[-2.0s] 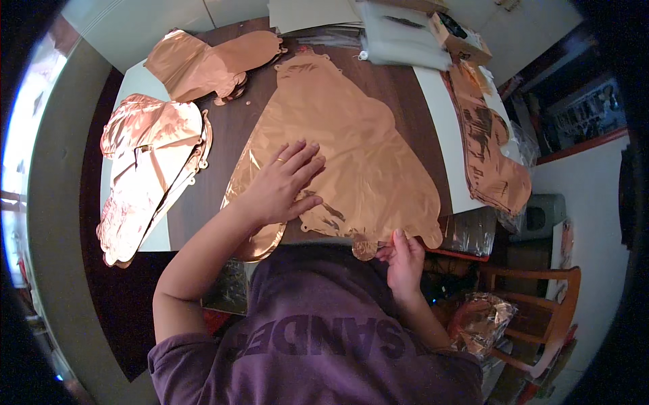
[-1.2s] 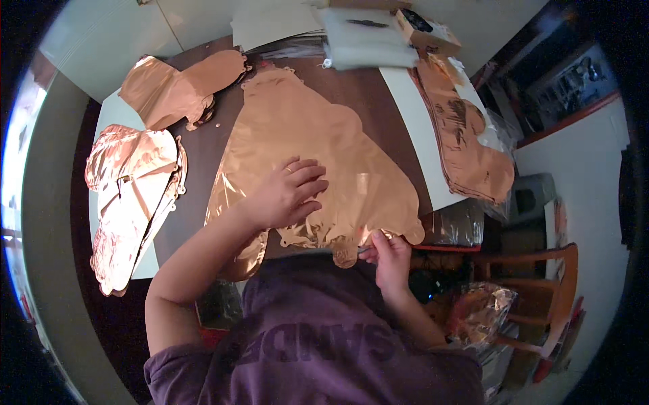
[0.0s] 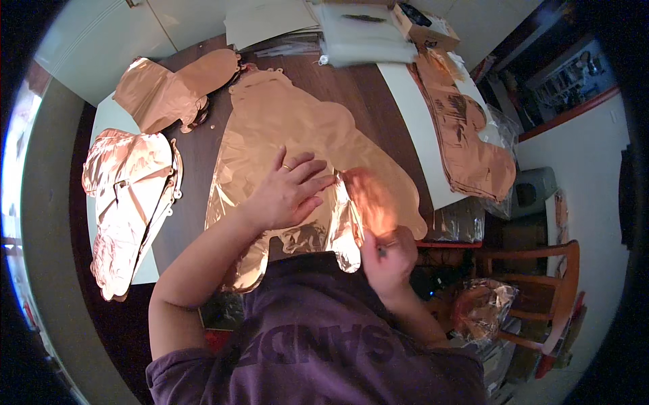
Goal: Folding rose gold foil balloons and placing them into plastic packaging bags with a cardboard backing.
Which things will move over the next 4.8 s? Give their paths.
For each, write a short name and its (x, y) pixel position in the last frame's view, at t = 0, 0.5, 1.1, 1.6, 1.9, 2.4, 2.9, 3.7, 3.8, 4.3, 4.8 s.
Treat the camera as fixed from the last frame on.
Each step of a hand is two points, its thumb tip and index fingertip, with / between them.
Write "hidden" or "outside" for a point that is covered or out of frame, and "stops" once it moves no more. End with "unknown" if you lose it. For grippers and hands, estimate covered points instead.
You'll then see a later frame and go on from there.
left hand: (315, 202)/(328, 177) (316, 201)/(332, 179) (313, 212)/(331, 177) (317, 202)/(326, 182) (313, 208)/(322, 183) (317, 200)/(331, 174) (320, 203)/(331, 177) (328, 201)/(333, 168) stops
right hand: (368, 233)/(372, 226) (360, 228)/(374, 209) (347, 247)/(359, 214) (375, 220)/(375, 222) (373, 220)/(373, 220) (377, 220)/(378, 214) (386, 212)/(379, 213) (388, 211)/(383, 217) (388, 211)/(383, 218) (386, 208)/(382, 211) (381, 211)/(384, 211)

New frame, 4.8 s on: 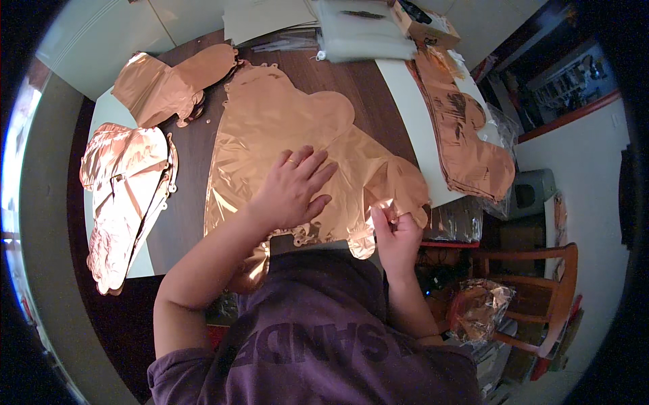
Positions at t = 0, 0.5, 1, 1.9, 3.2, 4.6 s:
left hand: (323, 198)/(333, 163) (315, 206)/(327, 162) (315, 212)/(328, 156) (310, 196)/(333, 160) (327, 208)/(345, 185) (310, 195)/(305, 152)
right hand: (376, 208)/(379, 208) (350, 245)/(344, 235) (348, 206)/(349, 171) (345, 219)/(346, 172) (361, 246)/(354, 231) (328, 114)/(340, 110)

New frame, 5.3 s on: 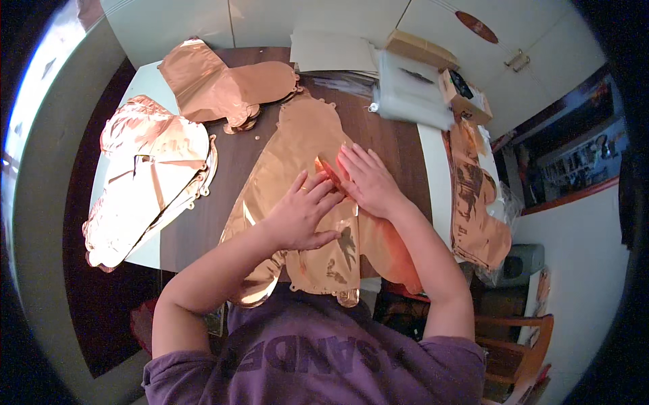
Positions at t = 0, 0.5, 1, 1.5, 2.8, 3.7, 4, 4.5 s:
large rose gold foil balloon: (319, 197) (319, 200) (312, 205) (313, 204) (310, 207) (309, 203) stops
left hand: (337, 232)/(340, 192) (279, 218)/(273, 179) (273, 227)/(269, 184) (270, 220)/(271, 177) (315, 227)/(325, 181) (290, 204)/(291, 163) (290, 211)/(292, 173) (291, 211)/(290, 173)
right hand: (343, 182)/(340, 155) (339, 187)/(340, 151) (337, 198)/(338, 161) (340, 193)/(343, 157) (318, 270)/(314, 260) (331, 198)/(344, 165) (325, 194)/(342, 162) (323, 208)/(340, 173)

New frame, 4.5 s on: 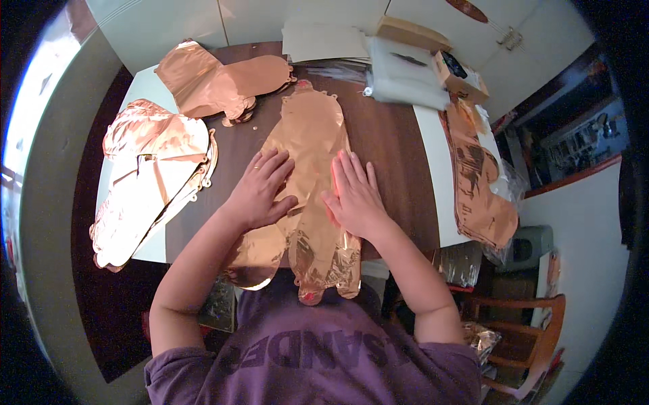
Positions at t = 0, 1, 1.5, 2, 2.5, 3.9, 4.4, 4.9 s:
left hand: (293, 198)/(290, 161) (342, 157)/(343, 131) (336, 142)/(336, 117) (211, 271)/(200, 267) (319, 275)/(319, 258) (302, 160)/(288, 120) (311, 217)/(295, 169) (323, 217)/(307, 168)
right hand: (324, 194)/(339, 158) (321, 223)/(337, 181) (318, 230)/(335, 186) (336, 198)/(344, 160) (333, 195)/(336, 162) (305, 267)/(299, 242) (325, 244)/(327, 213) (345, 228)/(345, 198)

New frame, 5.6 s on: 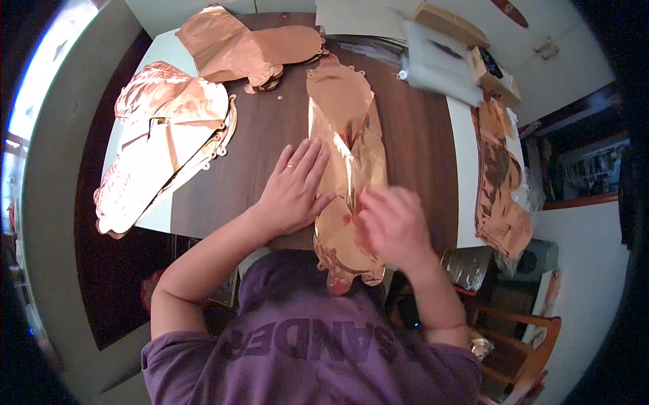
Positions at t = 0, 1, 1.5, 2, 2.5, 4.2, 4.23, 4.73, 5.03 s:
large rose gold foil balloon: (348, 170) (357, 167) (357, 166) (356, 165) (353, 169) (363, 162) (361, 163) stops
right hand: (360, 218)/(363, 198) (322, 266)/(318, 245) (330, 261)/(331, 251) (331, 260)/(335, 260) (387, 197)/(400, 171) (344, 82)/(372, 60) (352, 86)/(374, 63) (371, 183)/(383, 144) (360, 201)/(372, 152)

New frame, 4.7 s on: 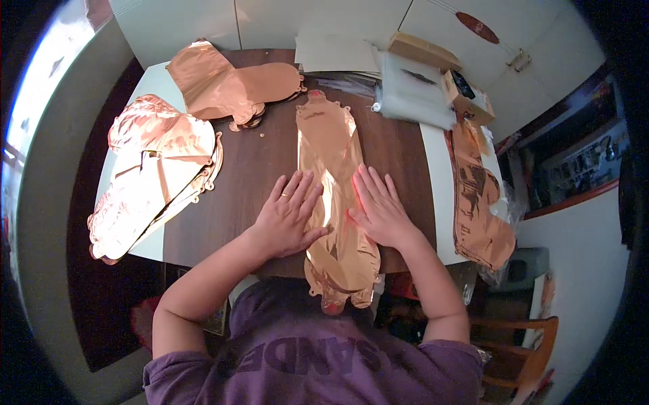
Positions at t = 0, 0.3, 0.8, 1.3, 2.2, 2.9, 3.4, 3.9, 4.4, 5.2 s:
white cardboard backing sheet: (337, 54) (337, 54) (337, 54) (337, 54) (337, 54) (337, 54) (337, 54) (337, 54) (337, 54) (342, 39)
left hand: (324, 230)/(317, 183) (323, 231)/(319, 185) (315, 203)/(313, 165) (316, 181)/(312, 145) (336, 211)/(323, 162) (350, 195)/(342, 156) (361, 159)/(356, 135) (358, 154)/(354, 124) (332, 207)/(314, 159) (339, 216)/(321, 167)
right hand: (349, 212)/(358, 174) (339, 229)/(348, 182) (319, 265)/(320, 221) (303, 267)/(305, 222) (349, 219)/(360, 182) (342, 222)/(358, 184) (342, 229)/(356, 190) (350, 263)/(364, 221) (357, 211)/(360, 186) (345, 53)/(345, 51)

